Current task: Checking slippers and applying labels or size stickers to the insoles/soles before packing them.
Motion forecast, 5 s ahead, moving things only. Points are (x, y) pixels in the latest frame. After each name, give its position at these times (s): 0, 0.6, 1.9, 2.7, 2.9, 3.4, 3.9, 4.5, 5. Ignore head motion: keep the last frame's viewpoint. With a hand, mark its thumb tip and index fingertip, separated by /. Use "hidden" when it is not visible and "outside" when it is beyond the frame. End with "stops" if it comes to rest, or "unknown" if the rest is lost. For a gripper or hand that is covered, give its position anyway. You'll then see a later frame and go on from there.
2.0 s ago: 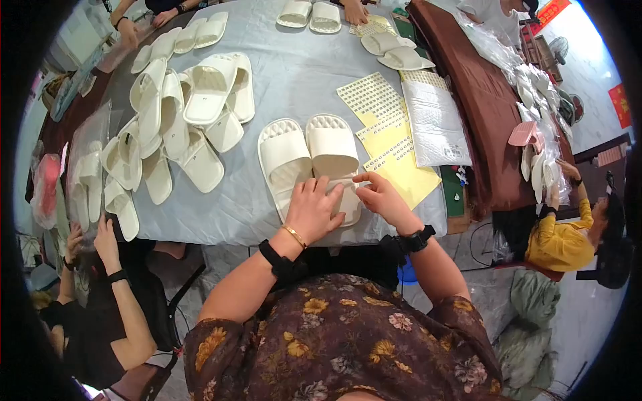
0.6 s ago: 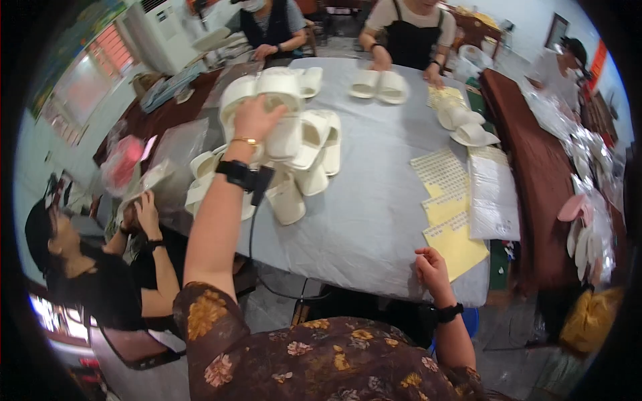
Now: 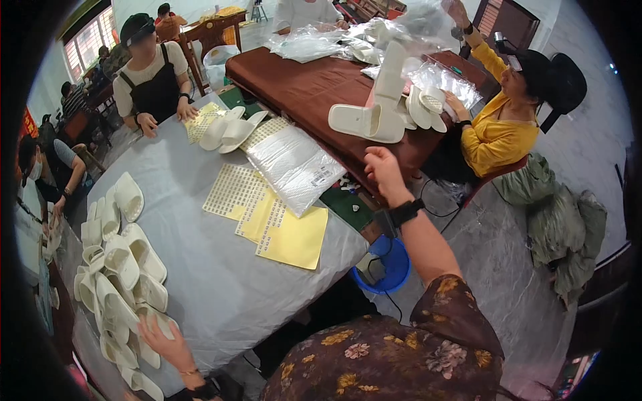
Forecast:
cream slipper: (365, 122) (353, 131) (221, 299) (213, 298) stops
cream slipper: (389, 80) (398, 104) (256, 280) (238, 274) stops
left hand: (166, 325)/(151, 316) (220, 330)/(205, 320) (235, 318)/(207, 305) (252, 304)/(238, 292) (261, 298)/(249, 283) stops
right hand: (367, 156)/(366, 151) (369, 128)/(398, 121) (270, 253)/(240, 245) (257, 255)/(244, 240) (273, 239)/(266, 231) (269, 229)/(264, 224) (282, 233)/(279, 230) stops

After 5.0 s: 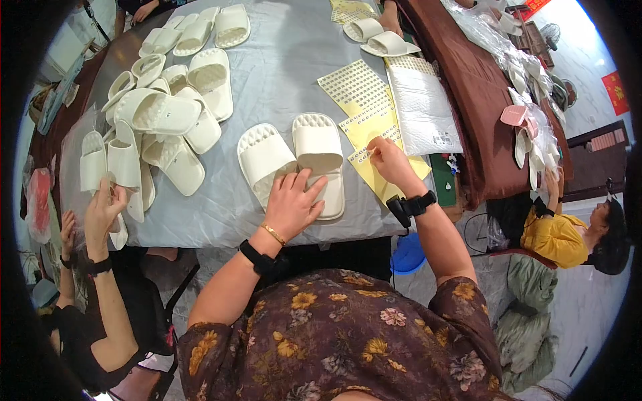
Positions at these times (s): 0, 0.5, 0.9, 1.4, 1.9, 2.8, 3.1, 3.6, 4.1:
cream slipper: (268, 166) (268, 166) (268, 166) (268, 166) (268, 166) (268, 166) (268, 166) (269, 170) (256, 154)
cream slipper: (318, 164) (318, 164) (318, 164) (318, 164) (318, 164) (318, 164) (318, 164) (320, 164) (304, 152)
right hand: (376, 154)/(372, 150) (375, 155)/(371, 152) (374, 155)/(372, 153) (375, 157)/(373, 153) (354, 183)/(353, 176) (329, 187)/(327, 182) (341, 189)/(337, 181) (345, 190)/(341, 182) (346, 190)/(344, 181)

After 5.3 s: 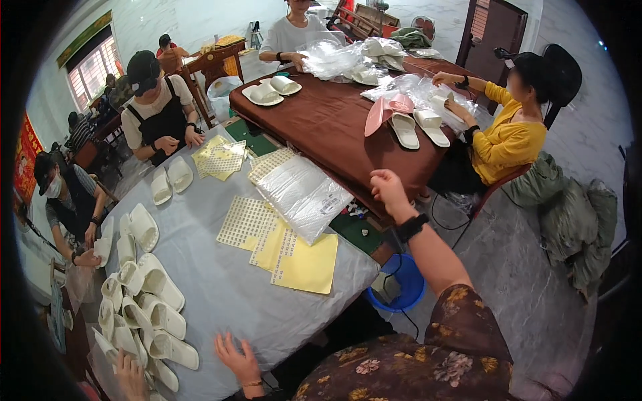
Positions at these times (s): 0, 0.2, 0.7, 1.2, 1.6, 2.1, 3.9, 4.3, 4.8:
pink slipper: (375, 117) (375, 117) (375, 117) (386, 93) (249, 198) (251, 323) (229, 318) stops
pink slipper: (399, 104) (399, 104) (399, 104) (401, 96) (293, 122) (250, 282) (257, 295) stops
left hand: (243, 343)/(227, 335) (249, 342)/(234, 336) (257, 336)/(240, 330) (255, 338)/(238, 330) (258, 322)/(218, 310) (232, 324)/(217, 321) (276, 321)/(265, 309) (282, 322)/(270, 309) (282, 321)/(270, 308)
right hand: (369, 179)/(369, 175) (377, 149)/(375, 146) (390, 117)/(395, 113) (418, 97)/(415, 95) (374, 120)/(362, 117) (294, 278)/(283, 271) (289, 310)/(288, 307) stops

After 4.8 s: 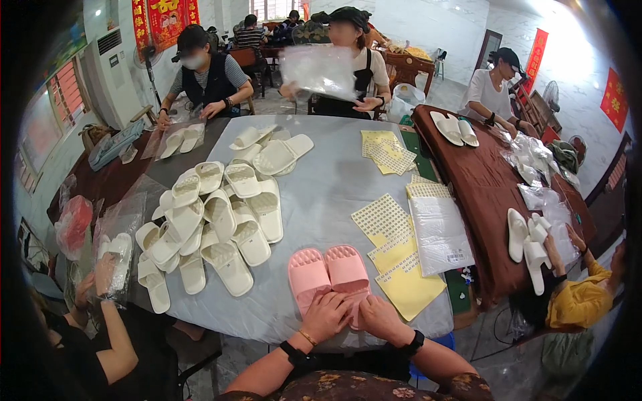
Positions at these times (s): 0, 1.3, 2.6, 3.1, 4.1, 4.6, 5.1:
right hand: (362, 315)/(365, 308) (369, 301)/(371, 299) (366, 303)/(368, 302) (369, 301)/(370, 300) (385, 293)/(388, 295) (391, 275)/(392, 271) (390, 276)/(391, 275)

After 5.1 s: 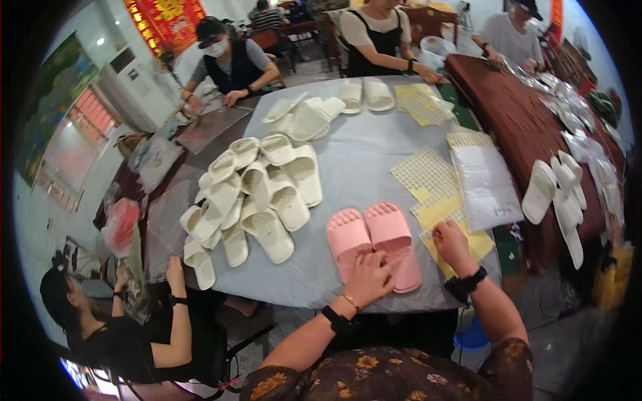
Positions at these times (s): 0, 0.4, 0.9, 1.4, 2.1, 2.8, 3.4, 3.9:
pink slipper: (349, 244) (349, 244) (349, 244) (349, 244) (349, 244) (349, 244) (350, 249) (336, 246)
pink slipper: (393, 245) (393, 245) (393, 245) (393, 245) (393, 245) (392, 239) (392, 245) (376, 252)
left hand: (392, 278)/(396, 259) (391, 279)/(396, 260) (388, 279)/(396, 258) (389, 277)/(394, 257) (393, 276)/(394, 254) (394, 276)/(392, 257) (386, 263)/(381, 248) (390, 245)/(371, 242)
right hand: (436, 235)/(437, 233) (436, 235)/(438, 233) (435, 237)/(436, 234) (436, 238)/(438, 234) (406, 257)/(408, 255) (405, 249)/(411, 244) (413, 257)/(417, 252) (418, 263)/(420, 261)

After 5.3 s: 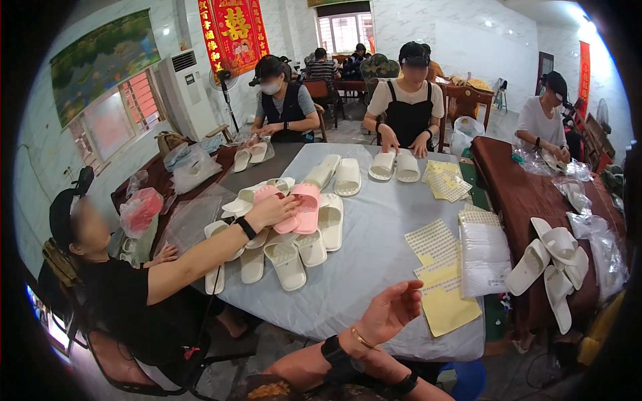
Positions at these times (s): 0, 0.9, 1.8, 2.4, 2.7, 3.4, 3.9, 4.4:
cream slipper: (562, 246) (562, 246) (562, 246) (569, 240) (603, 204) (388, 294) (384, 292) (381, 285)
cream slipper: hidden hidden (556, 238) (558, 228) (594, 188) (350, 313) (373, 334) (383, 330)
left hand: (401, 284)/(418, 285) (411, 337)/(419, 332) (356, 313)/(363, 315) (311, 309)/(318, 309) (313, 309)/(319, 311) (339, 316)/(329, 297) (358, 326)/(359, 320) (372, 322)/(374, 325)
right hand: (353, 349)/(342, 343) (341, 357)/(331, 346) (479, 289)/(478, 281) (572, 247)/(569, 248) (604, 226)/(603, 223) (432, 259)/(429, 263) (409, 291)/(431, 273) (398, 301)/(407, 289)

